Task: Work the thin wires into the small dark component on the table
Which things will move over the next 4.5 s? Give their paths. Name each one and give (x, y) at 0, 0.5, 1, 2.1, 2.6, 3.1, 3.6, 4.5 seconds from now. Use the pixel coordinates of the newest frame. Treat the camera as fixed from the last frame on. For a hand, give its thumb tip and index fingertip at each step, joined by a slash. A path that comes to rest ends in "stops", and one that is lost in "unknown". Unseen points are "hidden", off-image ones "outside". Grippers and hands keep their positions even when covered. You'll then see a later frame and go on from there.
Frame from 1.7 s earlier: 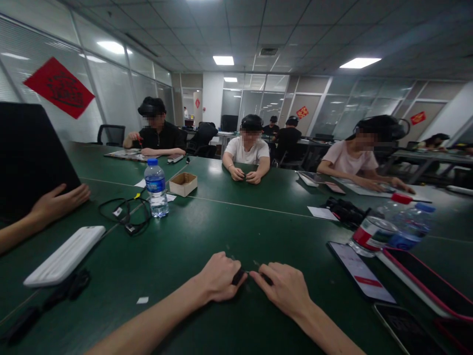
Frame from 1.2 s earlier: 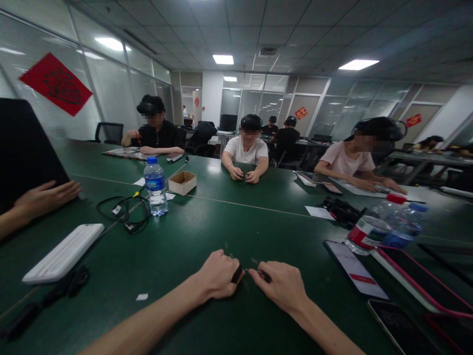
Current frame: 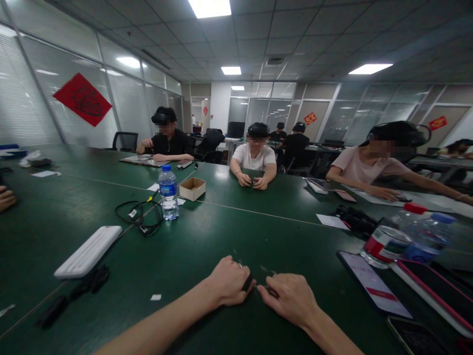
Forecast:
small screwdriver with thin metal shaft: (270, 290) (268, 284) (255, 301) (266, 286) (272, 293) (269, 286) stops
right hand: (259, 286)/(272, 293) (261, 281)/(272, 289) (251, 296)/(260, 298) (261, 283)/(272, 294) (261, 290)/(274, 300) (262, 281)/(273, 291) stops

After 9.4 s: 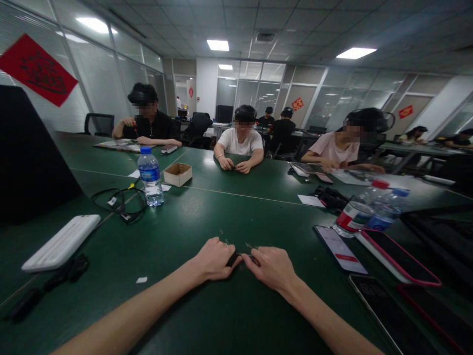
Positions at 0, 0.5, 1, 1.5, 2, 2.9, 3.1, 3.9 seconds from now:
small screwdriver with thin metal shaft: (252, 258) (247, 253) (247, 256) (246, 257) (234, 276) (248, 251) (251, 252) (250, 248)
left hand: (240, 259)/(230, 257) (239, 255)/(229, 255) (238, 255)/(229, 257) (240, 263)/(228, 261) (237, 265)/(229, 260) (241, 254)/(235, 250) stops
right hand: (247, 255)/(256, 261) (252, 253)/(252, 254) (251, 255)/(253, 254) (249, 257)/(250, 257) (238, 275)/(239, 277) (249, 252)/(250, 253) (250, 250)/(249, 250) (253, 248)/(249, 248)

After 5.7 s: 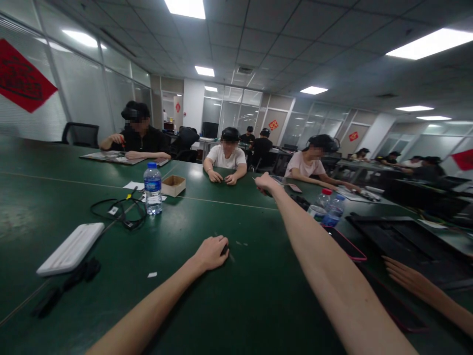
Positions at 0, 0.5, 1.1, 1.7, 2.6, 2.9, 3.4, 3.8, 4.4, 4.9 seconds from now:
small screwdriver with thin metal shaft: hidden (252, 204) (236, 243) (236, 243) (236, 243) (241, 240) (241, 240) (241, 242) (240, 243) (236, 246)

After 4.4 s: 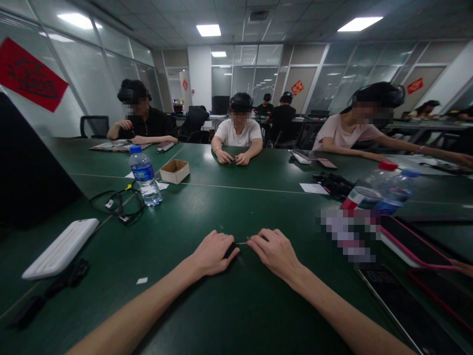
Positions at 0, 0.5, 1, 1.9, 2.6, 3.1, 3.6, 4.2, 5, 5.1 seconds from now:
small screwdriver with thin metal shaft: (248, 243) (244, 246) (244, 250) (250, 248) (248, 252) (249, 249) (249, 250) (236, 281) (248, 252) (248, 252)
right hand: (251, 243)/(251, 242) (248, 247)/(251, 245) (247, 250)/(253, 252) (252, 248)/(257, 250) (248, 253)/(253, 254) (250, 249)/(257, 252) (248, 249)/(255, 253) (239, 276)/(248, 274) (249, 251)/(256, 253) (248, 252)/(255, 253)

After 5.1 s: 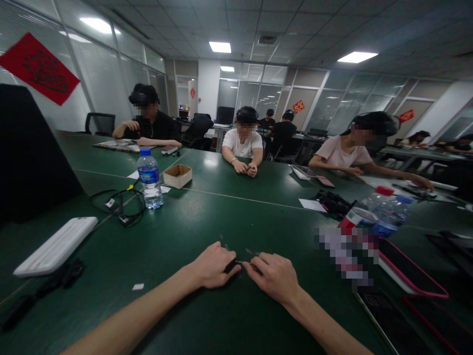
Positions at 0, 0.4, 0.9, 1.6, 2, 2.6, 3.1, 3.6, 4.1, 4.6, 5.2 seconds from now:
small black component: (231, 266) (231, 264) (231, 266) (231, 265) (229, 264) (230, 265) (232, 263) (233, 259) (233, 258) (229, 257) (226, 251)
small screwdriver with thin metal shaft: (248, 264) (245, 276) (247, 262) (245, 275) (245, 264) (247, 266) (236, 282) (244, 268) (244, 267) (244, 270) (253, 260)
left hand: (241, 268)/(232, 267) (240, 266)/(231, 265) (241, 267)/(232, 266) (241, 267)/(232, 266) (241, 267)/(231, 266) (242, 267)/(231, 267) (241, 264)/(232, 264) (239, 266)/(237, 257) (240, 261)/(237, 259) (234, 255)/(231, 263) (238, 259)/(232, 250)
right hand: (248, 264)/(255, 266) (248, 274)/(252, 273) (251, 264)/(254, 264) (245, 278)/(250, 278) (248, 265)/(251, 269) (248, 265)/(253, 269) (243, 276)/(249, 277) (244, 266)/(248, 272) (242, 268)/(246, 272) (243, 268)/(246, 272) (252, 263)/(253, 266)

